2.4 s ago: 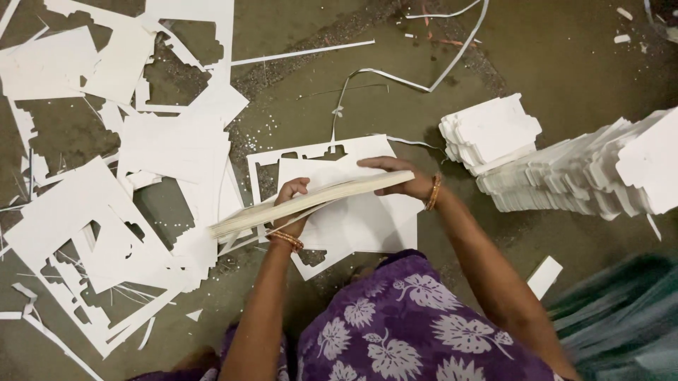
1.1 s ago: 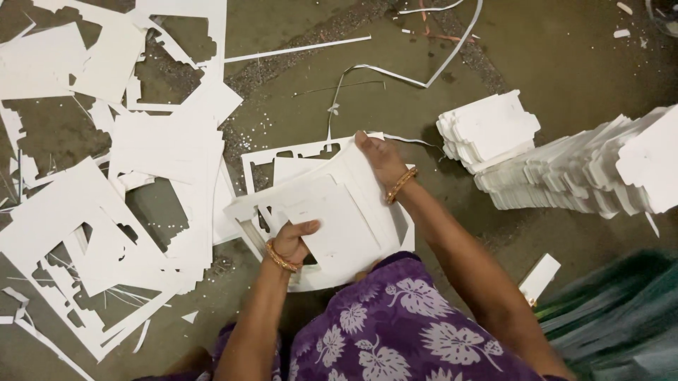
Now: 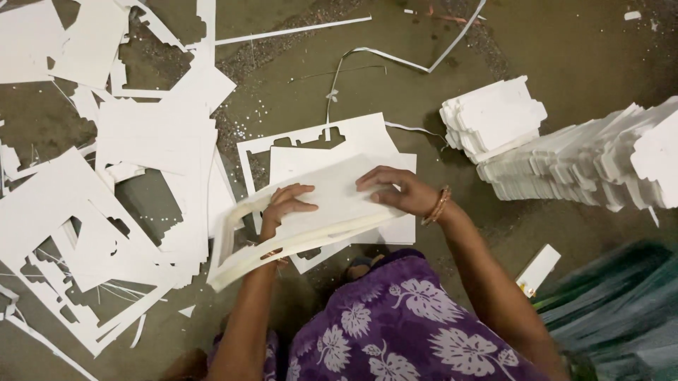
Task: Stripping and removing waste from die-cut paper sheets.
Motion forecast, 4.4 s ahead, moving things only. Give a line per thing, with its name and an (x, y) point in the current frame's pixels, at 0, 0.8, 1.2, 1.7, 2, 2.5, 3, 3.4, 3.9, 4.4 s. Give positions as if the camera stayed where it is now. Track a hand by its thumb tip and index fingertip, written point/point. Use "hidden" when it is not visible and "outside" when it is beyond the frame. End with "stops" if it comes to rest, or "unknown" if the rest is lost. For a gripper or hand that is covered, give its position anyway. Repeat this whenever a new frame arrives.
white die-cut sheet bundle with window: (312, 212) (289, 209) (286, 165) (289, 178) (297, 206) (324, 225) (332, 208) (332, 203) (294, 197) (287, 197)
bundle of white carton blanks: hidden hidden hidden hidden (325, 235) (357, 255) (345, 244) (336, 240) (311, 217) (320, 201)
left hand: (310, 220)/(317, 213) (300, 202)/(290, 170) (298, 168)/(277, 156) (288, 171)/(262, 165) (307, 206)/(289, 198) (324, 246)/(326, 223) (326, 242)/(325, 222) (319, 233)/(322, 215) (291, 207)/(287, 190) (317, 217)/(310, 201)
right hand: (373, 199)/(360, 187) (342, 191)/(335, 183) (383, 145)/(363, 122) (438, 153)/(377, 130) (373, 162)/(369, 172) (353, 178)/(342, 203) (372, 148)/(378, 168) (348, 147)/(360, 170) (351, 156)/(356, 154) (324, 217)/(320, 202)

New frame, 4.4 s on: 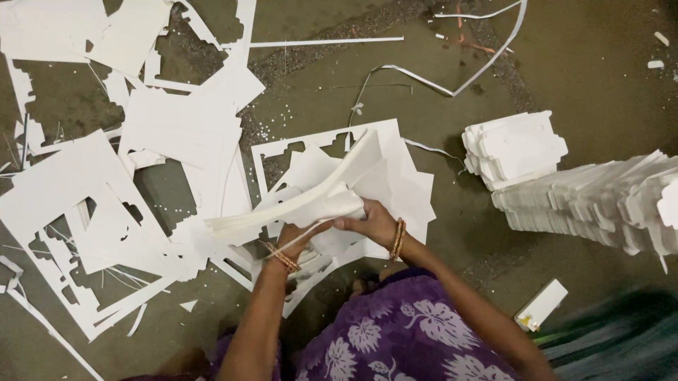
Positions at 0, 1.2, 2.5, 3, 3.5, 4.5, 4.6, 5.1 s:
white die-cut sheet bundle with window: (302, 201) (315, 225) (292, 223) (288, 212) (238, 216) (145, 176) stops
bundle of white carton blanks: (334, 208) (351, 213) (345, 217) (329, 242) (417, 184) (377, 192) (379, 194) (365, 179)
left hand: (329, 223)/(322, 207) (328, 203)/(315, 188) (320, 196)/(316, 189) (282, 186)/(289, 190) (235, 176)/(247, 175) (364, 218)/(344, 179) (356, 206)/(344, 183) (344, 194)/(336, 189)
right hand: (337, 224)/(334, 209) (343, 214)/(355, 210) (332, 216)/(334, 182) (337, 249)/(330, 234) (459, 184)/(468, 167) (383, 201)/(384, 187) (388, 201)/(389, 179) (367, 194)/(368, 179)

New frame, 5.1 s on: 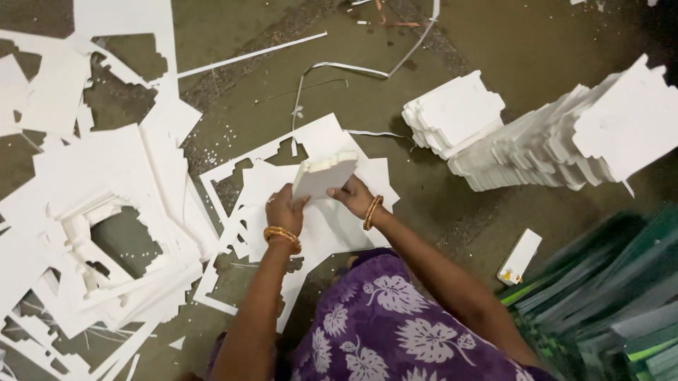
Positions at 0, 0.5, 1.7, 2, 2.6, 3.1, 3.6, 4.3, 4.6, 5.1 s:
bundle of white carton blanks: (324, 176) (433, 100) (470, 92) (470, 92) (470, 92) (470, 92) (470, 92) (470, 92) hidden hidden
white paper waste frame: (291, 148) (291, 148) (291, 148) (291, 148) (304, 197) (270, 208) (262, 216) (105, 179) (83, 179) (59, 180)
white paper waste frame: (291, 228) (291, 228) (276, 220) (174, 181) (254, 184) (252, 208) (237, 208) (158, 175) (102, 178) (56, 181)
single white carton blank: hidden hidden hidden hidden hidden hidden (317, 196) (419, 111) (471, 88) (470, 99)
left hand: (306, 196)/(298, 193) (290, 177)/(275, 166) (275, 251)/(278, 239) (190, 228)/(175, 205) (273, 218)/(246, 210) (277, 209)/(273, 209) (251, 224)/(274, 205) (128, 222)/(113, 169) unknown
right hand: (330, 190)/(329, 175) (427, 135)/(425, 132) (337, 193)/(367, 152) (340, 191)/(373, 158) (346, 172)/(363, 154) (302, 242)/(285, 219) (322, 206)/(329, 177) (429, 129)/(428, 120) (469, 111)/(474, 102) (446, 143)/(467, 143)

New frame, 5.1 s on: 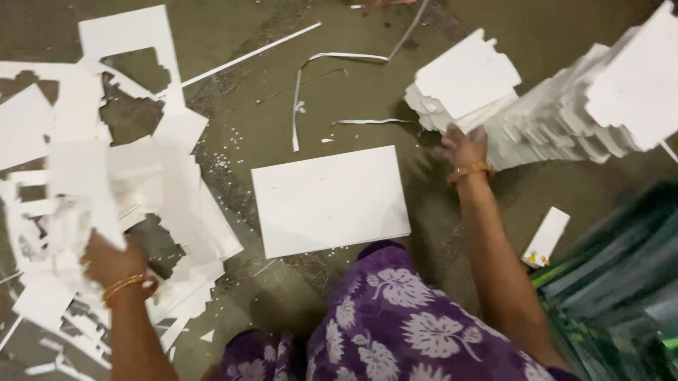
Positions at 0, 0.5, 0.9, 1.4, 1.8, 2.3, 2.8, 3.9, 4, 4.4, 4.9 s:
white paper waste frame: (85, 201) (131, 224) (127, 241) stops
white paper waste frame: (74, 206) (104, 246) hidden hidden hidden hidden hidden hidden hidden hidden hidden
white die-cut sheet bundle: (331, 201) (331, 201) (327, 207) (322, 198) (322, 185) (315, 196) (328, 203) (323, 214) (304, 225) (300, 235) (309, 235)
bundle of white carton blanks: hidden hidden hidden hidden hidden hidden (270, 252) (312, 236) (333, 211) (360, 195) (464, 83)
left hand: (132, 233)/(89, 231) (202, 240)/(136, 245) (302, 213)/(251, 209) (263, 211)/(261, 212) (281, 223)/(272, 210) (269, 229)/(275, 223) (279, 246)/(291, 234) (250, 223)/(271, 225) (238, 229)/(258, 233) (230, 230)/(242, 243) (235, 244)/(207, 249)
right hand: (450, 127)/(475, 125) (434, 173)/(448, 159) (398, 187)/(404, 178) (396, 178)/(398, 176) (388, 173)/(385, 158) (387, 152)/(386, 145) (377, 158)/(383, 151) (338, 224)/(338, 220) (355, 207)/(355, 205) (365, 198)/(367, 190) (457, 96)/(471, 86)

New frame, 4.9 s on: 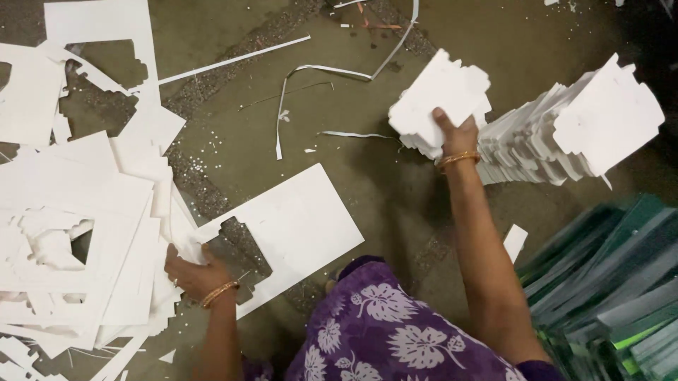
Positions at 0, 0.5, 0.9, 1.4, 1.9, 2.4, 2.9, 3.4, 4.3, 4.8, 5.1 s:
white die-cut sheet bundle: (286, 235) (283, 236) (285, 237) (283, 249) (290, 246) (225, 267) (81, 313) (187, 222) (241, 224) (261, 213) (260, 194)
thick stack of white sheets: hidden hidden hidden hidden outside outside (257, 79) (286, 186) stops
left hand: (205, 244)/(173, 248) (290, 244)/(249, 237) (278, 232)/(254, 235) (283, 245)/(282, 240) (280, 247)/(267, 236) (202, 271)/(201, 255) (38, 333)/(30, 313) (205, 217)/(200, 228) (268, 213)/(259, 203) (285, 212)/(271, 217) (278, 216)/(280, 209)
right hand: (433, 111)/(444, 103) (433, 146)/(447, 146) (334, 202)/(345, 191) (328, 146)/(323, 137) outside outside (321, 132)/(311, 130) (320, 228)/(328, 234) (275, 203)/(268, 150) (240, 208)/(250, 204) (247, 165)/(261, 166)

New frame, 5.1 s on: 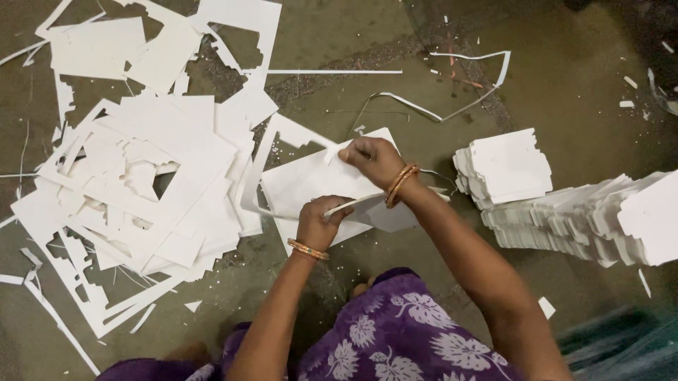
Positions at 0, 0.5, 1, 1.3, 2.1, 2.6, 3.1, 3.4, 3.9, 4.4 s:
white die-cut sheet bundle: (339, 185) (329, 189) (338, 198) (354, 205) (337, 198) (343, 194) (160, 83) (154, 164) stops
bundle of white carton blanks: (355, 206) (327, 205) (241, 172) (302, 189) (513, 161) stops
left hand: (347, 210)/(350, 204) (323, 205)/(318, 196) (234, 174)/(232, 164) (291, 185)/(281, 180) (321, 246)/(328, 219) (328, 238)/(326, 219) (190, 163)/(160, 141) (226, 196)/(187, 179) (282, 228)/(279, 234) (273, 223)/(270, 232)
right hand: (342, 157)/(348, 163) (377, 157)/(380, 153) (383, 167)/(387, 163) (363, 189)/(360, 170) (500, 179)/(490, 188) (449, 210)/(447, 229) (423, 211)/(422, 225) (404, 199)/(414, 200) (386, 183)/(402, 180) (388, 187)/(389, 174)

